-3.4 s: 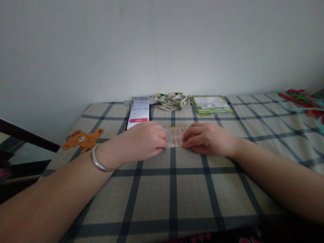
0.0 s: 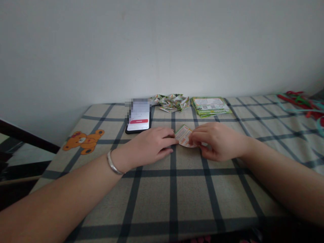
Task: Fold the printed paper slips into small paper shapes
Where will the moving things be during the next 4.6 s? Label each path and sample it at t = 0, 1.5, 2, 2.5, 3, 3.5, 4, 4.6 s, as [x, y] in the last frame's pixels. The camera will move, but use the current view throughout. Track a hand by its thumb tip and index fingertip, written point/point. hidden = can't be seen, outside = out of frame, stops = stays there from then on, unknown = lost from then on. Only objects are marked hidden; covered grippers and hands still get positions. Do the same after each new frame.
printed paper slip: [186, 137] [184, 143] [184, 142] [185, 142] [186, 143] [184, 139] [183, 135] [180, 135]
left hand: [171, 150]/[178, 143] [170, 144]/[173, 141] [172, 144]/[175, 140] [171, 145]/[175, 142] [172, 143]/[175, 142] [171, 137]/[174, 133] [174, 138]/[174, 138] [171, 133]/[172, 131]

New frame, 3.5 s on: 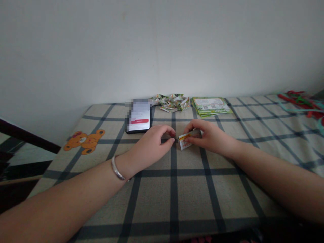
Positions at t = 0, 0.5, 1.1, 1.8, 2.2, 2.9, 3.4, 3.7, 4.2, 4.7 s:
printed paper slip: [186, 140] [185, 137] [182, 136] [178, 131] [180, 132] [180, 132] [180, 131] [181, 132] [180, 135] [179, 136]
left hand: [173, 139]/[176, 135] [176, 140]/[175, 140] [173, 135]/[173, 133] [173, 138]/[171, 127] [171, 142]/[174, 131] [174, 143]/[174, 141] [175, 140]/[174, 128] [175, 139]/[174, 127] [173, 135]/[173, 131] [171, 133]/[171, 129]
right hand: [187, 139]/[185, 137] [182, 141]/[184, 137] [185, 137]/[183, 128] [187, 138]/[185, 138] [188, 142]/[182, 142] [184, 143]/[178, 143] [183, 137]/[184, 137] [182, 136]/[186, 136] [181, 135]/[185, 131] [183, 136]/[181, 125]

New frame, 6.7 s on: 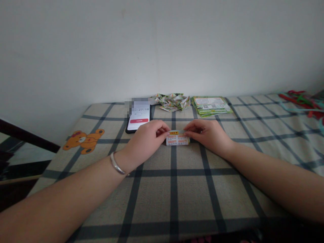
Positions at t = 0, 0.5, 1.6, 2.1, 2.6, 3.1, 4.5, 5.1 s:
left hand: [169, 133]/[170, 133] [168, 134]/[169, 135] [169, 135]/[168, 135] [170, 139]/[171, 141] [171, 139]/[168, 142] [170, 141]/[166, 143] [166, 140]/[173, 136] [167, 135]/[171, 135]
right hand: [186, 134]/[185, 133] [184, 135]/[184, 134] [182, 135]/[180, 133] [187, 137]/[181, 140] [181, 142]/[183, 142] [177, 142]/[183, 142] [182, 143]/[182, 140] [184, 138]/[179, 134]

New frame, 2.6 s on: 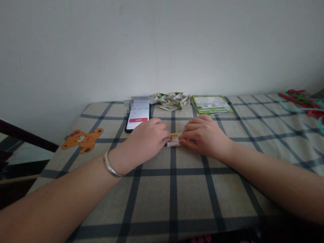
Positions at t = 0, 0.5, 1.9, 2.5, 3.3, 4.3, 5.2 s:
printed paper slip: [176, 140] [174, 141] [176, 138] [176, 134] [178, 129] [176, 132] [176, 132]
left hand: [170, 138]/[167, 141] [169, 140]/[165, 142] [165, 139]/[172, 135] [166, 134]/[170, 134] [169, 129]/[171, 127] [169, 130]/[173, 126] [169, 136]/[176, 139]
right hand: [180, 141]/[182, 141] [177, 142]/[182, 142] [181, 143]/[182, 140] [183, 137]/[178, 133] [184, 133]/[179, 129] [181, 144]/[177, 123] [183, 142]/[182, 140]

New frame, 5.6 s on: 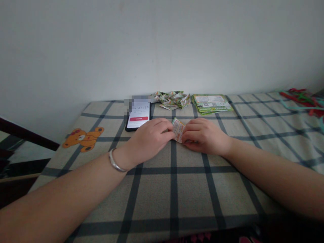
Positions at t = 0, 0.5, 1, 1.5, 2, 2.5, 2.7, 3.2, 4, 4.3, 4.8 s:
left hand: [171, 136]/[172, 138] [172, 139]/[171, 139] [170, 136]/[174, 136] [169, 133]/[173, 122] [167, 132]/[173, 119] [170, 132]/[171, 120] [173, 131]/[173, 121] [173, 131]/[173, 126] [170, 128]/[169, 123] [170, 128]/[169, 124] [169, 128]/[167, 127]
right hand: [183, 143]/[182, 143] [183, 144]/[183, 145] [188, 146]/[182, 147] [184, 141]/[182, 140] [186, 141]/[180, 140] [186, 137]/[181, 136] [184, 133]/[182, 132] [180, 130]/[182, 128] [184, 128]/[184, 123] stops

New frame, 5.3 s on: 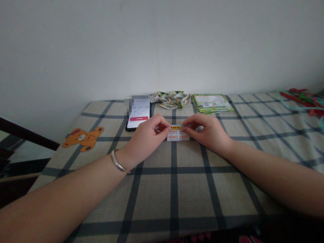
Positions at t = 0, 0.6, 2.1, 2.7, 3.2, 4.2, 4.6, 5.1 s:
printed paper slip: [178, 133] [182, 125] [180, 132] [178, 129] [178, 133] [179, 137] stops
left hand: [171, 129]/[170, 129] [172, 130]/[172, 125] [173, 128]/[174, 129] [171, 126]/[171, 121] [170, 129]/[171, 128] [170, 133]/[170, 131] [170, 134]/[169, 136] [162, 142]/[172, 142]
right hand: [183, 130]/[182, 128] [186, 121]/[189, 122] [183, 129]/[183, 127] [184, 127]/[185, 122] [184, 129]/[184, 126] [182, 132]/[182, 130] [183, 134]/[178, 140] [186, 142]/[179, 142]

